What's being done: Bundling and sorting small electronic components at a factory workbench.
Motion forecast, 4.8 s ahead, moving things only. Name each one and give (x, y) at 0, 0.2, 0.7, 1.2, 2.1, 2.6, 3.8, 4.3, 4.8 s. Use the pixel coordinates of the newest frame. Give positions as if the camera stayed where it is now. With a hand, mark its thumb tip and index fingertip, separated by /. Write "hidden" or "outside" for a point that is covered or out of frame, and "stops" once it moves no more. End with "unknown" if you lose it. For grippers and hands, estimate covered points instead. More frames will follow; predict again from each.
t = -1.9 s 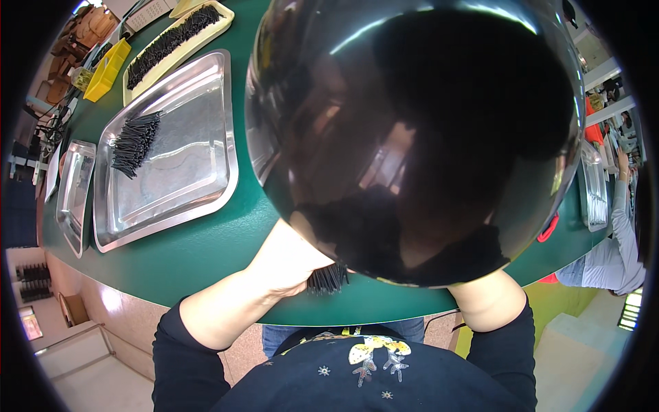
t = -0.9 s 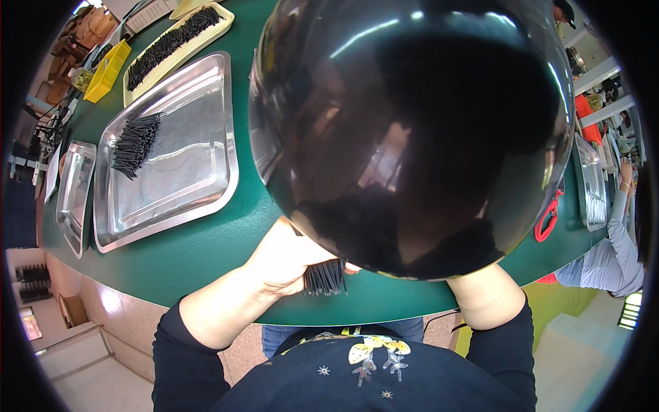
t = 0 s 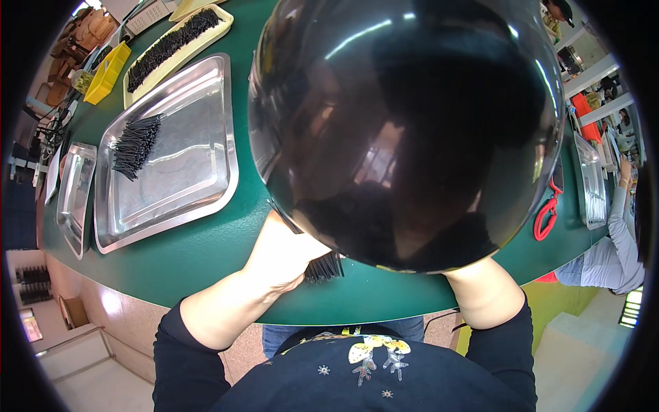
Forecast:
bundle of thin black rods with metal tips: (317, 262) (316, 262) (318, 263) (323, 270) (326, 267) (319, 247) (319, 233) stops
left hand: (330, 240)/(326, 212) (329, 244)/(324, 225) (330, 244)/(325, 234) (347, 250)/(353, 238) (347, 254)/(356, 241) (350, 244)/(359, 236) (356, 241)/(355, 241) stops
right hand: (375, 229)/(396, 151) (383, 238)/(401, 143) (391, 228)/(397, 145) (372, 229)/(366, 169) (359, 242)/(352, 206) (368, 244)/(361, 204) (375, 238)/(377, 160) (387, 235)/(396, 159) (388, 228)/(389, 171)

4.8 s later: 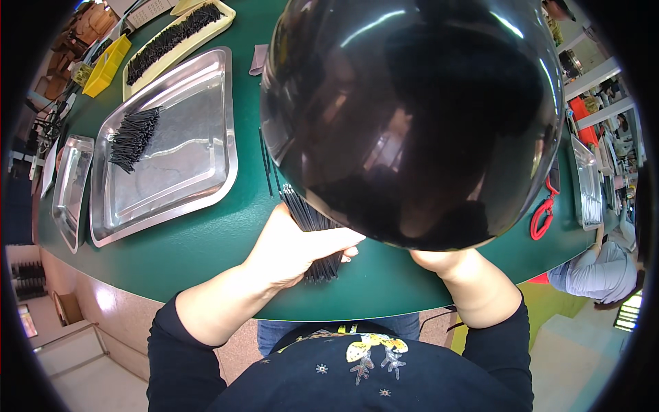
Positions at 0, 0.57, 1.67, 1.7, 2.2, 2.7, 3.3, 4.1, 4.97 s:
bundle of thin black rods with metal tips: (314, 228) (316, 228) (322, 235) (322, 235) (320, 240) (321, 237) (321, 238) (308, 241) (316, 223)
left hand: (355, 235)/(352, 237) (360, 235)/(353, 241) (353, 241)/(359, 242) (352, 241)/(359, 242) (345, 242)/(356, 245) (361, 245)/(366, 244) (361, 246)/(366, 245) (353, 242)/(350, 243) (358, 232)/(354, 236)
right hand: (386, 223)/(388, 167) (389, 211)/(384, 199) (379, 223)/(370, 193) (380, 222)/(371, 191) (383, 228)/(364, 186) (397, 223)/(393, 188) (377, 238)/(367, 218) (375, 212)/(374, 189) (460, 92)/(471, 58)

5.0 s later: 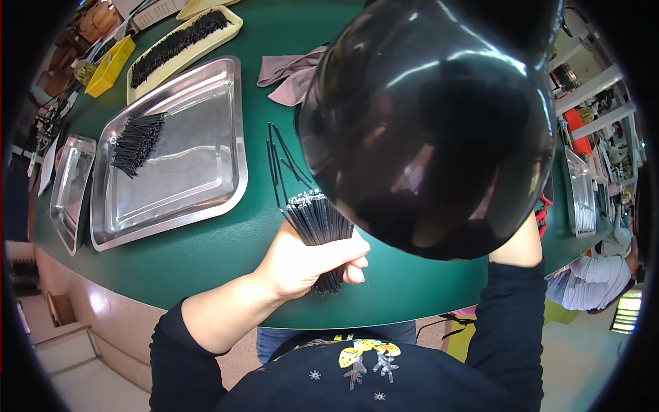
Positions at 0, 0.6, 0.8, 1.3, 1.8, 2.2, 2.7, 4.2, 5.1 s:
left hand: (362, 244)/(359, 247) (367, 251)/(363, 248) (357, 245)/(355, 247) (352, 248)/(352, 253) (349, 249)/(355, 257) (356, 250)/(361, 253) (348, 254)/(357, 254) (339, 245)/(343, 246) (341, 250)/(348, 252)
right hand: (456, 107)/(468, 74) (388, 153)/(404, 108) (389, 147)/(405, 102) (374, 155)/(394, 105) (365, 172)/(389, 113) (368, 186)/(395, 121) (370, 207)/(398, 129) (403, 241)/(405, 158) unknown

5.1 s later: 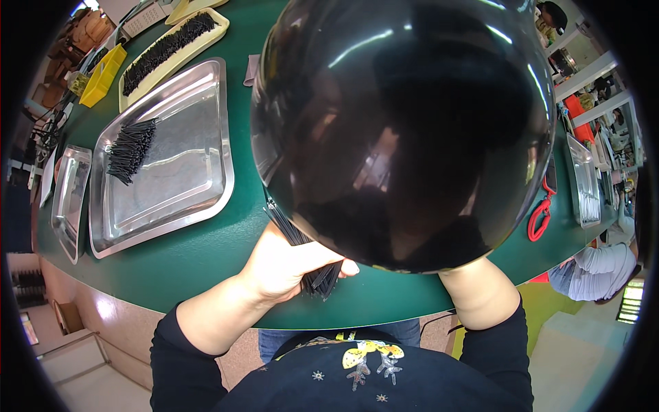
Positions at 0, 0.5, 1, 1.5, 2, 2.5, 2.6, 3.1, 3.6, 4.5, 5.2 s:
left hand: (333, 250)/(341, 252) (342, 248)/(353, 255) (334, 245)/(342, 249) (335, 244)/(340, 247) (326, 245)/(329, 239) (326, 245)/(327, 249) (325, 246)/(329, 250) (335, 245)/(346, 246) (355, 256)/(362, 262) (342, 250)/(350, 251) (344, 247)/(345, 246)

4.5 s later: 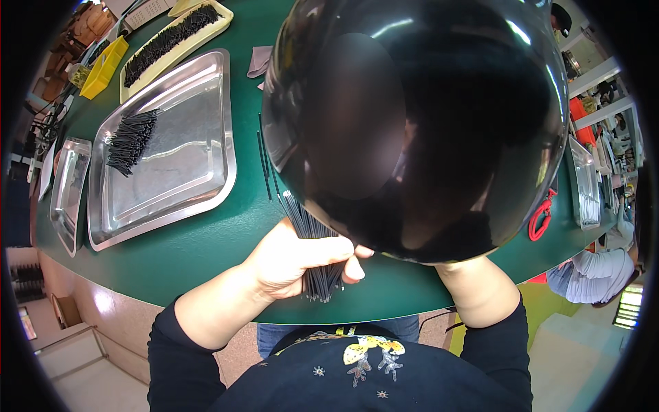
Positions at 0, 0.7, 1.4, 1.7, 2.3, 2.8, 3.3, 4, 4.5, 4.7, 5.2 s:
left hand: (345, 244)/(353, 245) (347, 241)/(348, 240) (347, 240)/(353, 242) (358, 251)/(364, 253) (347, 237)/(349, 241) (346, 239)/(348, 242) (353, 241)/(353, 244) (354, 244)/(355, 246) (353, 243)/(358, 243) (354, 244)/(357, 246) (359, 250)/(364, 247)
right hand: (377, 238)/(377, 174) (390, 238)/(403, 142) (370, 229)/(376, 162) (365, 236)/(362, 187) (376, 233)/(373, 186) (385, 232)/(405, 142) (385, 241)/(375, 187) (397, 246)/(379, 197) unknown

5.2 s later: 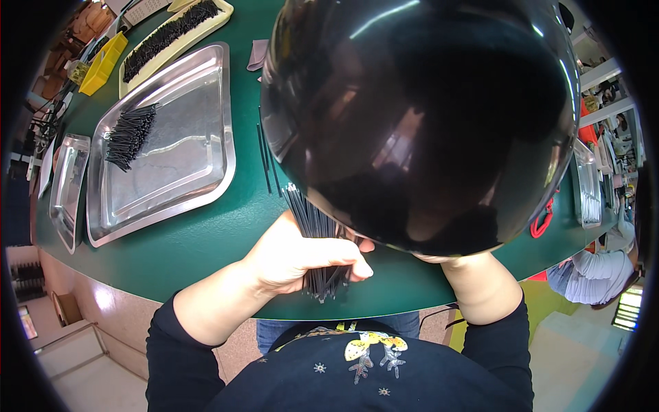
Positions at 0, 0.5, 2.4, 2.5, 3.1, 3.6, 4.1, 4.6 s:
bundle of thin black rods with metal tips: (320, 237) (307, 234) (299, 223) (300, 223) (293, 222) (312, 236) (307, 232) (311, 239)
left hand: (352, 247)/(357, 245) (337, 239)/(347, 236) (333, 224)/(339, 236) (333, 223)/(339, 235) (326, 223)/(330, 229) (342, 241)/(352, 244) (336, 234)/(349, 238) (346, 240)/(361, 243)
right hand: (368, 227)/(368, 185) (368, 232)/(361, 189) (375, 234)/(389, 160) (375, 233)/(391, 156) (368, 215)/(385, 137) (360, 240)/(353, 202) (354, 221)/(347, 192) (356, 234)/(348, 201)

